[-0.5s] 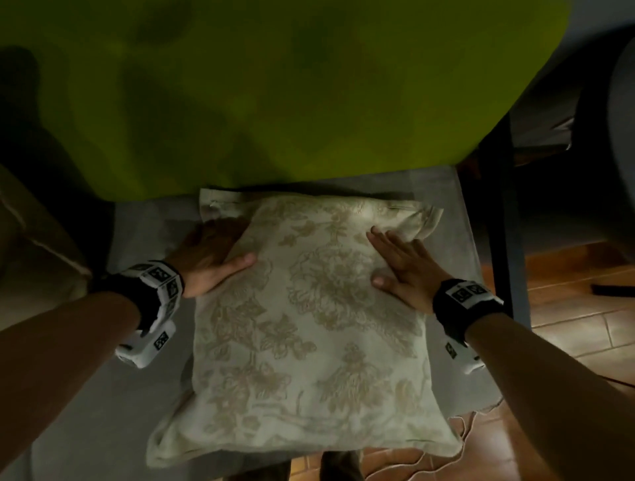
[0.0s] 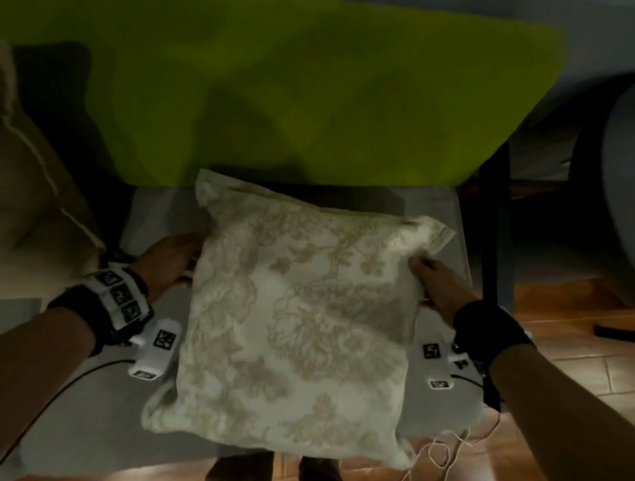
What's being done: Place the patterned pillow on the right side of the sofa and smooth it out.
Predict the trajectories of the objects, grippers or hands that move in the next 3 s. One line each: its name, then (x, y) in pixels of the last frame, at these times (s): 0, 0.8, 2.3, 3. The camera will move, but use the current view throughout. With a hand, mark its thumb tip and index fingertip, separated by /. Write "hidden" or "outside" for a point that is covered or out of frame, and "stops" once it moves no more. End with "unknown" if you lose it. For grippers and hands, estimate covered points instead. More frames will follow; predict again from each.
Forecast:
cream floral patterned pillow: (301, 319) (302, 322) (308, 339) (418, 202)
left hand: (204, 239)/(215, 245) (183, 287)/(186, 289) (218, 328)/(197, 321) (315, 247)/(289, 165)
right hand: (407, 254)/(405, 256) (417, 296)/(417, 291) (411, 349)/(411, 328) (523, 260)/(557, 186)

